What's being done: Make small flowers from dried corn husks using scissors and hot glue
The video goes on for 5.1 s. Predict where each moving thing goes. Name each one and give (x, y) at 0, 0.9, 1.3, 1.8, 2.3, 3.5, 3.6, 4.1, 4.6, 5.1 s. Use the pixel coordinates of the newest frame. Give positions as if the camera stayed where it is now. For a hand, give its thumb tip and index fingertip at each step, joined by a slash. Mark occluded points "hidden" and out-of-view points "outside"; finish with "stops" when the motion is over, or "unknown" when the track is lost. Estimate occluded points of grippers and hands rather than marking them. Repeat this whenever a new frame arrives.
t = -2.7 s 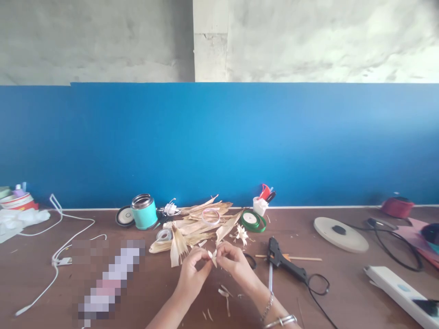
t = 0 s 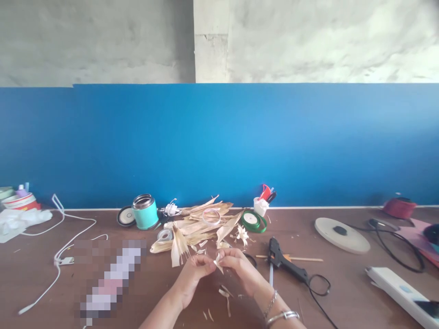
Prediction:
small corn husk flower: (217, 263) (214, 257) (215, 258) (216, 257) (217, 257) (215, 257) (215, 257) (217, 251) (216, 252) (212, 253)
left hand: (218, 264)/(213, 271) (212, 261)/(211, 266) (215, 264)/(210, 269) (216, 261)/(212, 267) (217, 262)/(212, 266) (216, 258)/(213, 264) (216, 257)/(213, 265) (216, 258)/(215, 263) (214, 255)/(214, 257) (213, 255)/(212, 262)
right hand: (219, 263)/(221, 266) (216, 262)/(218, 267) (217, 262)/(219, 265) (217, 261)/(217, 265) (217, 260)/(217, 264) (213, 258)/(217, 258) (213, 259)/(217, 258) (215, 256)/(219, 258) (214, 257)/(217, 259) (218, 250)/(220, 257)

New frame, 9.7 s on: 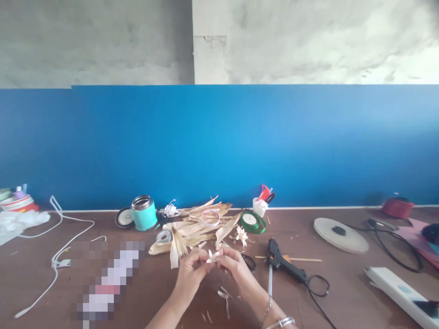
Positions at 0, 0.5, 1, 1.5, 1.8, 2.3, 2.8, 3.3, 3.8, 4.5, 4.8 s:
small corn husk flower: (213, 258) (213, 258) (213, 258) (211, 256) (214, 252) (211, 248) (208, 245) (208, 247) (213, 254) stops
black hot glue gun: (281, 260) (281, 260) (281, 260) (281, 260) (281, 260) (281, 260) (282, 261) (267, 250) (228, 275) stops
left hand: (214, 261)/(210, 268) (213, 261)/(210, 269) (211, 261)/(210, 270) (213, 260)/(210, 267) (212, 257)/(211, 259) (211, 254)/(209, 261) (209, 251)/(209, 256) (208, 253)/(208, 262) (208, 259)/(209, 269) stops
right hand: (216, 257)/(220, 264) (216, 260)/(218, 265) (215, 259)/(218, 268) (214, 255)/(217, 266) (216, 252)/(219, 264) (211, 257)/(211, 254) (294, 269)/(284, 260) (268, 252)/(266, 250) (230, 280)/(232, 288) (233, 281)/(232, 286) (234, 281)/(233, 287)

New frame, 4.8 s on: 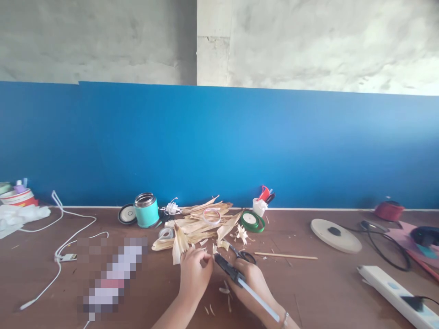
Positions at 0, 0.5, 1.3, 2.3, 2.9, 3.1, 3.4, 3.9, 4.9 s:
small corn husk flower: (214, 252) (214, 253) (214, 252) (214, 253) (215, 252) (215, 252) (215, 252) (214, 249) (222, 256)
black hot glue gun: (230, 271) (231, 271) (231, 271) (231, 271) (231, 271) (231, 271) (231, 271) (232, 271) (251, 254)
left hand: (209, 257)/(211, 266) (210, 257)/(211, 266) (210, 256)/(211, 266) (209, 256)/(211, 265) (209, 257)/(211, 265) (209, 257)/(211, 265) (209, 258)/(211, 266) (208, 255)/(209, 264) (216, 255)/(218, 259)
right hand: (234, 278)/(233, 282) (235, 277)/(235, 282) (235, 277)/(235, 283) (234, 278)/(234, 284) (235, 277)/(235, 284) (234, 276)/(235, 283) (236, 277)/(235, 283) (237, 277)/(236, 282) (247, 261)/(248, 263)

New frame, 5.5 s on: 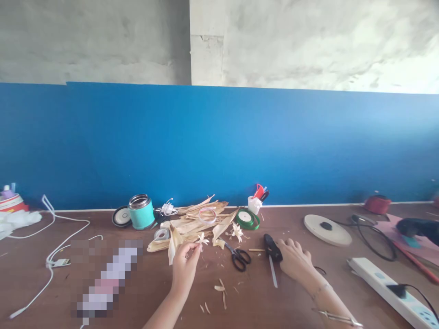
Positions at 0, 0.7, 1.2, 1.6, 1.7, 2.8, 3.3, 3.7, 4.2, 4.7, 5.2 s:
small corn husk flower: (202, 240) (205, 243) (211, 258) (214, 259) (214, 259) (216, 256) (217, 252) (220, 256) stops
small corn husk petal: (219, 288) (220, 285) (217, 256) (217, 257) (217, 257) (218, 257) hidden hidden hidden hidden hidden
left hand: (201, 244)/(201, 247) (201, 248)/(202, 254) (209, 256)/(209, 264) (209, 259)/(210, 267) (209, 259)/(210, 268) (212, 261)/(214, 265) (214, 256)/(215, 263) (218, 260)/(219, 266) (219, 261)/(219, 268) stops
right hand: (292, 260)/(278, 248) (223, 275)/(218, 280) (224, 256)/(217, 261) (224, 257)/(219, 261) (224, 258)/(219, 261) (223, 257)/(221, 261) (217, 257)/(220, 250) (218, 261)/(221, 260) (217, 264)/(222, 263) stops

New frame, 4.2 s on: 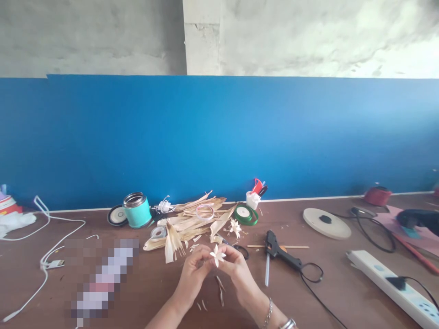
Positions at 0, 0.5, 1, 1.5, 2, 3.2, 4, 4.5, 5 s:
small corn husk flower: (217, 255) (218, 255) (218, 256) (213, 250) (204, 241) (217, 251) (219, 254) (214, 252) (208, 252)
left hand: (216, 258)/(216, 265) (216, 259)/(217, 265) (217, 260)/(218, 265) (213, 255)/(214, 259) (206, 248)/(204, 253) (215, 257)/(214, 266) (218, 260)/(216, 271) (212, 256)/(213, 259) (209, 255)/(209, 257)
right hand: (213, 262)/(219, 261) (214, 262)/(219, 260) (215, 262)/(220, 262) (214, 264)/(216, 250) (221, 251)/(222, 252) (214, 259)/(216, 258) (216, 260)/(220, 266) (215, 256)/(215, 258) (215, 258)/(206, 254)

